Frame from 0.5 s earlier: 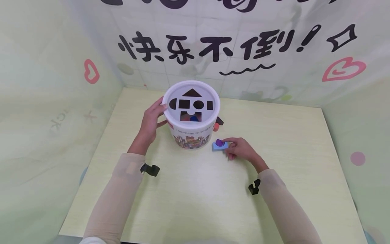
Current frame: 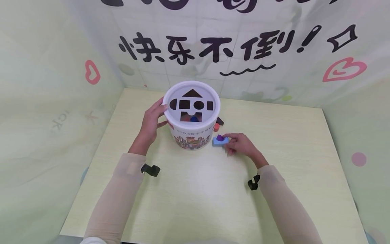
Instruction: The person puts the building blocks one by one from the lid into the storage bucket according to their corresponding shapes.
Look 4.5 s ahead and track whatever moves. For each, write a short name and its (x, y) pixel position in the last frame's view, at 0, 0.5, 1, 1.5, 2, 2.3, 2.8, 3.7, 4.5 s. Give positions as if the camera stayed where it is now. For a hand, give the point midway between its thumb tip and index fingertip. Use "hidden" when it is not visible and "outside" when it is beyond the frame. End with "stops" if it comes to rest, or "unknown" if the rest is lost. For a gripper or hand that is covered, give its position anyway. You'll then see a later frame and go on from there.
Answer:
light blue arch block: (221, 142) (222, 137) (226, 129) (230, 121) (232, 112) (231, 110) (224, 109) (201, 111) (190, 115)
right hand: (217, 142) (219, 136) (223, 130) (228, 121) (230, 112) (229, 110) (223, 109) (200, 112) (189, 114)

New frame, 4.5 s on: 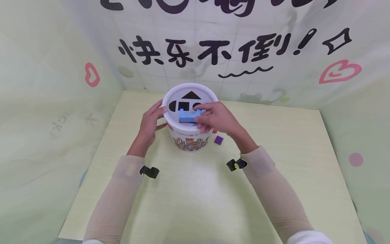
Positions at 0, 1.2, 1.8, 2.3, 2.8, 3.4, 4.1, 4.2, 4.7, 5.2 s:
right hand: (188, 116) (186, 116) (187, 116) (190, 117) (203, 109) (216, 115) (210, 128) (209, 129) (207, 131) (207, 133)

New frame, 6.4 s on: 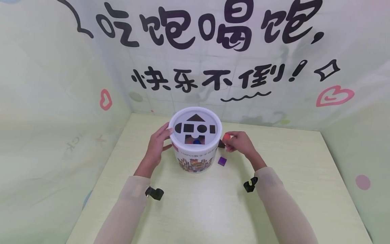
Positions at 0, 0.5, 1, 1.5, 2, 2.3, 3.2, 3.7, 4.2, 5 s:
red-orange cylinder block: (227, 138) (228, 131) (228, 128) (229, 124) (223, 123) (219, 123) (206, 123) (202, 124) hidden hidden
right hand: (218, 138) (219, 132) (219, 128) (220, 125) (214, 124) (210, 125) (197, 125) (193, 126) (194, 125) (201, 123)

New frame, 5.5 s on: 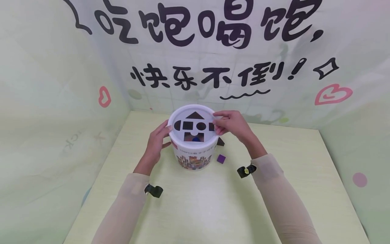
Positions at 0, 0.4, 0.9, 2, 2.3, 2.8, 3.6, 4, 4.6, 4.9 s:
dark triangular block: (221, 142) (221, 142) (221, 142) (221, 142) (221, 142) (220, 141) (220, 141) (221, 138) (225, 132) (225, 128)
right hand: (207, 119) (213, 119) (217, 123) (217, 137) (217, 140) (216, 142) (215, 142) (217, 139) (222, 134) (224, 130)

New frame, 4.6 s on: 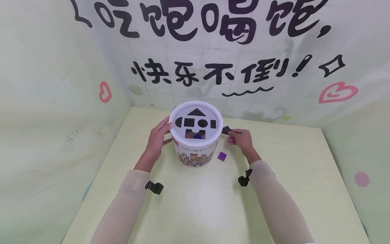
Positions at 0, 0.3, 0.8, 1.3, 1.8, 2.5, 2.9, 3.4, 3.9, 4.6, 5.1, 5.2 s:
dark triangular block: (227, 130) (228, 126) (229, 119) (227, 111) (225, 106) (209, 104) (202, 106) (197, 108) (196, 109) (193, 110) hidden hidden
right hand: (223, 132) (225, 127) (226, 120) (225, 113) (223, 107) (208, 106) (201, 107) (196, 109) (195, 111) (192, 111) (197, 109) (198, 109)

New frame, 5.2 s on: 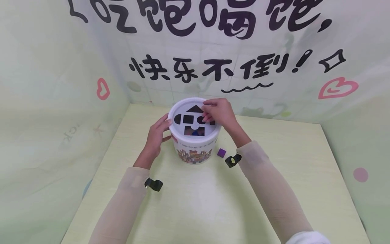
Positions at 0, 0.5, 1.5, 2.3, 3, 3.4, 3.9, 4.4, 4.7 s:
right hand: (197, 106) (202, 105) (215, 106) (220, 117) (220, 128) (219, 134) (218, 142) (217, 147) (216, 150)

